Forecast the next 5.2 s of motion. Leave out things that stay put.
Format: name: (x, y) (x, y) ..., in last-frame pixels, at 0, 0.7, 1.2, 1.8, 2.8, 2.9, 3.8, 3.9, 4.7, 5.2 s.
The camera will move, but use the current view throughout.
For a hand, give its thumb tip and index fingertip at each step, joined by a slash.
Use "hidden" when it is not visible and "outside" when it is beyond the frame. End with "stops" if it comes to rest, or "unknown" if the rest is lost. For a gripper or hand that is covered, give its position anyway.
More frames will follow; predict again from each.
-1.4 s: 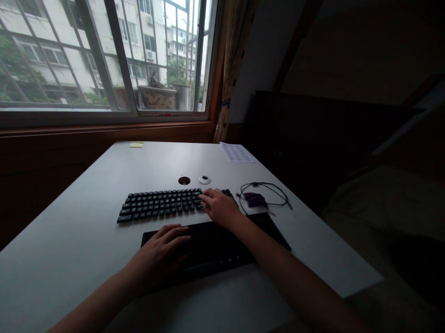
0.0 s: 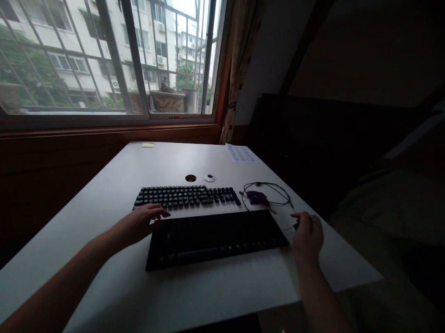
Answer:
wire keycap puller: (296, 226) (196, 238) (164, 236) (165, 243) (163, 243) (162, 243) (158, 247) (157, 246) (151, 256) (168, 241)
left hand: (163, 222)/(170, 219) (153, 237)/(153, 235) (153, 235)/(154, 236) (131, 206)/(134, 204) (132, 206)/(131, 201) (131, 206)/(130, 200) (149, 240)/(154, 241) (150, 242)/(154, 242) (153, 239)/(154, 243) (154, 238)/(154, 242)
right hand: (306, 215)/(294, 217) (195, 231)/(195, 237) (156, 232)/(165, 241) (157, 238)/(167, 247) (154, 241)/(166, 246) (153, 242)/(166, 246) (137, 260)/(155, 259) (137, 258)/(154, 258) (141, 263)/(152, 261) (150, 250)/(157, 257)

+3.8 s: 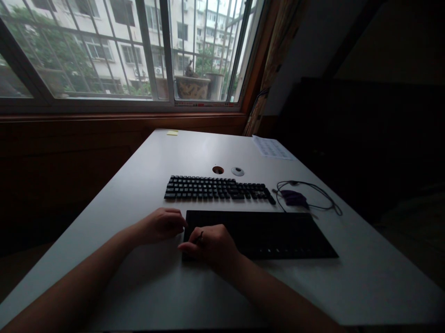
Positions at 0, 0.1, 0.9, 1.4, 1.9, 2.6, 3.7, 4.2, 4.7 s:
wire keycap puller: (196, 240) (195, 239) (186, 246) (203, 233) (208, 223) (208, 218) (225, 213) (222, 214) (220, 217)
small black keycap: hidden hidden hidden hidden (189, 239) (184, 226) (180, 209) (168, 209) (166, 208)
left hand: (183, 230)/(186, 230) (184, 231)/(187, 232) (186, 229)/(186, 232) (187, 228)/(186, 232) (183, 230)/(188, 228) (188, 233)/(190, 222) (178, 213)/(178, 209) (167, 212)/(169, 209) (165, 211)/(165, 207)
right hand: (180, 251)/(192, 250) (179, 249)/(191, 249) (177, 252)/(188, 251) (186, 240)/(192, 248) (193, 225)/(198, 233) (202, 212)/(202, 218) (215, 205)/(216, 209) (209, 208)/(211, 212) (211, 210)/(210, 222)

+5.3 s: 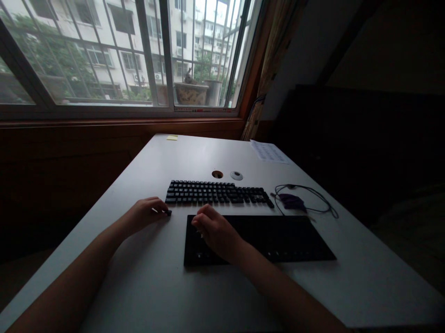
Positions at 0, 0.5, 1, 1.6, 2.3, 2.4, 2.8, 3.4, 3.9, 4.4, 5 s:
wire keycap puller: (201, 228) (181, 225) (176, 222) (175, 218) (203, 215) (210, 219) (213, 237) (212, 238) (218, 234) stops
small black keycap: hidden hidden hidden hidden hidden hidden hidden hidden (204, 253) (197, 239) (195, 236)
left hand: (167, 214)/(167, 213) (160, 210)/(159, 212) (160, 208)/(159, 208) (161, 208)/(162, 209) (159, 216)/(153, 217) (162, 222)/(156, 224) (184, 249)/(178, 252) (188, 247)/(181, 249) (188, 246)/(182, 245) (193, 248)/(198, 235) (193, 241)/(194, 235)
right hand: (196, 223)/(194, 226) (179, 223)/(172, 214) (176, 219)/(168, 210) (175, 217)/(167, 206) (198, 208)/(197, 215) (209, 210)/(208, 222) (204, 234)/(213, 245) (201, 235)/(208, 249) (208, 227)/(211, 241) (212, 222)/(213, 231) (214, 219)/(215, 230)

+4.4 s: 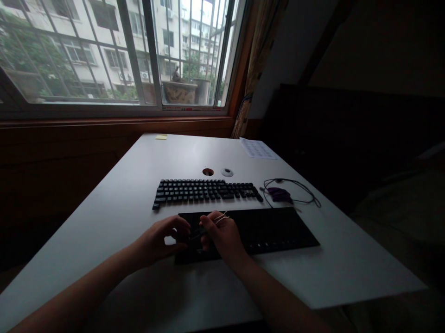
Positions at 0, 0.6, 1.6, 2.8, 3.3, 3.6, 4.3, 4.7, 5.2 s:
wire keycap puller: (207, 226) (207, 226) (205, 233) (200, 235) (201, 234) (201, 234) (202, 222) (193, 222) (183, 222)
small black keycap: (188, 236) (185, 234) (182, 226) (185, 231) (185, 230) (185, 231) (189, 219) (175, 212) (168, 210)
left hand: (184, 246)/(188, 232) (183, 239)/(185, 233) (178, 233)/(181, 225) (181, 236)/(177, 234) (181, 235)/(179, 232) (182, 235)/(181, 231) (154, 203)/(157, 203) (136, 188)/(136, 189) (145, 192)/(144, 193)
right hand: (202, 218)/(204, 227) (204, 215)/(206, 226) (202, 224)/(196, 226) (192, 236)/(190, 227) (192, 236)/(191, 228) (192, 236)/(191, 227) (193, 223)/(193, 217) (179, 213)/(178, 210) (171, 212)/(172, 206)

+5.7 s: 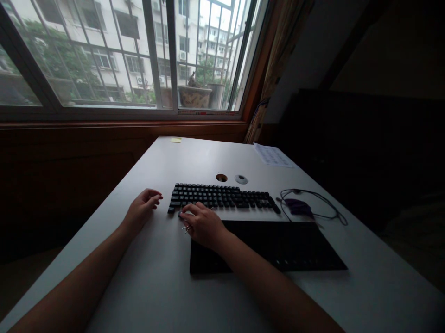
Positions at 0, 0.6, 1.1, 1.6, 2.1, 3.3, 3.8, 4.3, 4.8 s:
wire keycap puller: (188, 228) (186, 225) (186, 226) (186, 226) (187, 225) (223, 198) (234, 244) (218, 254) (233, 246)
left hand: (162, 196)/(161, 196) (162, 197)/(162, 197) (163, 197)/(162, 198) (163, 197)/(162, 198) (163, 197)/(162, 198) (172, 211)/(174, 211) (192, 241)/(197, 243) (192, 247)/(196, 250) (192, 247)/(196, 251)
right hand: (185, 223)/(180, 217) (183, 223)/(177, 211) (184, 223)/(177, 211) (183, 223)/(177, 211) (183, 224)/(176, 211) (221, 195)/(214, 203) (228, 245)/(227, 250) (209, 262)/(217, 267) (226, 243)/(226, 258)

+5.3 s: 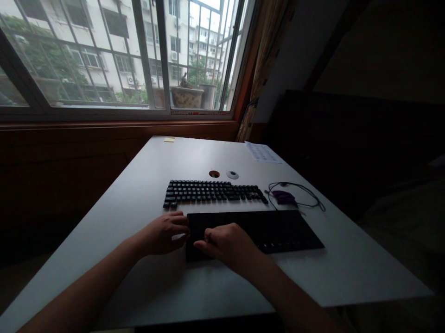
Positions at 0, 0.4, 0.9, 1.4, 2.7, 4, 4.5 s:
wire keycap puller: (209, 239) (226, 245) (227, 254) (229, 243) (214, 222) (235, 218) (221, 231)
small black keycap: hidden (210, 250) (209, 250) (209, 247) (193, 215) (193, 213) (201, 227)
left hand: (187, 236)/(189, 240) (187, 236)/(189, 240) (187, 236)/(189, 240) (203, 253)/(208, 245) (194, 222)/(197, 216) (190, 219)/(189, 209) (195, 232)/(197, 225)
right hand: (197, 245)/(210, 249) (217, 244)/(221, 257) (223, 252)/(222, 260) (225, 237)/(223, 245) (214, 223)/(209, 222) (230, 214)/(228, 218) (210, 229)/(210, 220)

